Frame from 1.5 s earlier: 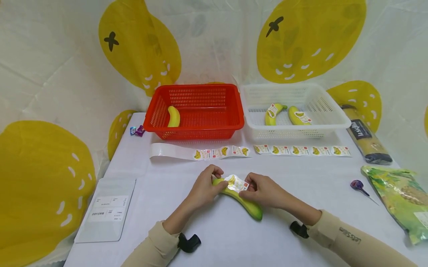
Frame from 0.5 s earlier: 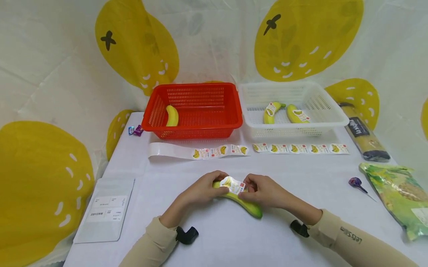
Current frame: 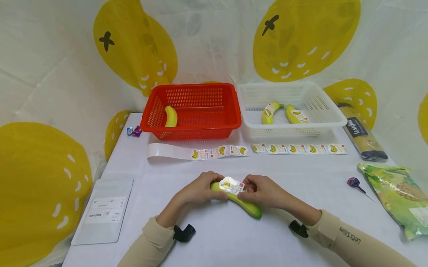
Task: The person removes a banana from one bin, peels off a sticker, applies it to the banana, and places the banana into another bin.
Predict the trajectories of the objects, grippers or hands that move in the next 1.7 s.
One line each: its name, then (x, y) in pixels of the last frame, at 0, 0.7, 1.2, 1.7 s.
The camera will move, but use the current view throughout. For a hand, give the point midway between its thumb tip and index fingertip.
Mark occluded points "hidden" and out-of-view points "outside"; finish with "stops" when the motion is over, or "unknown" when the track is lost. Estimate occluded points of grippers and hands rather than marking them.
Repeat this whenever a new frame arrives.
yellow-green banana: (239, 199) (240, 197) (241, 192) (239, 188)
right hand: (246, 196) (250, 190) (332, 113) unknown

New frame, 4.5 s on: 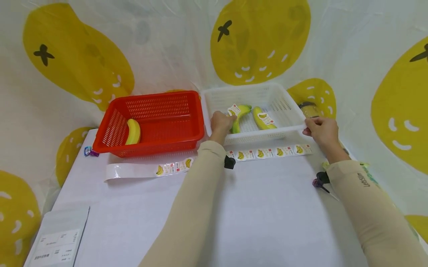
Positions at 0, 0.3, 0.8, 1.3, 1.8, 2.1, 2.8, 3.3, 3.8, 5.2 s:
yellow-green banana: (235, 121) (250, 125) stops
left hand: (234, 116) (234, 115) (214, 116) (76, 152) (95, 147) stops
right hand: (311, 119) (312, 119) (312, 119) (311, 120) (312, 120) (312, 120) (258, 102) (154, 114) (134, 130) unknown

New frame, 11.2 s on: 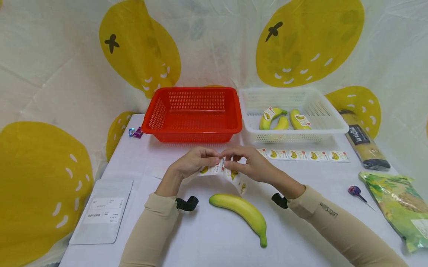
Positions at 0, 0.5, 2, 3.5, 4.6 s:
long, partly used sticker strip: (204, 171) (204, 170) (203, 163) (204, 158) (193, 163)
banana label sticker: (229, 172) (229, 172) (240, 154) (253, 159) (249, 170)
left hand: (224, 163) (224, 161) (219, 156) (214, 144) (249, 164)
right hand: (227, 162) (228, 163) (249, 154) (264, 158) (257, 163)

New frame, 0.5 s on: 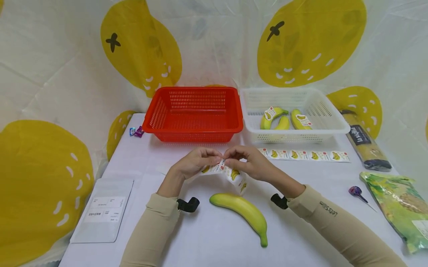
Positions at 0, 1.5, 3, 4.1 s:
long, partly used sticker strip: (205, 170) (204, 163) (205, 158) (193, 162)
banana label sticker: (230, 172) (241, 154) (253, 159) (250, 170)
left hand: (225, 161) (220, 156) (215, 143) (250, 164)
right hand: (229, 163) (250, 153) (265, 158) (258, 163)

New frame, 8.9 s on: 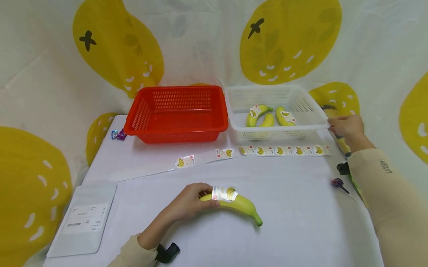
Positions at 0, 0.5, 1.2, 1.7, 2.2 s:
yellow banana with green stem: (236, 202) (233, 178) (265, 96) (273, 103) hidden
banana label sticker: (225, 194) (222, 175) (254, 95) (264, 103) hidden
left hand: (222, 201) (222, 186) (259, 106) (268, 112) unknown

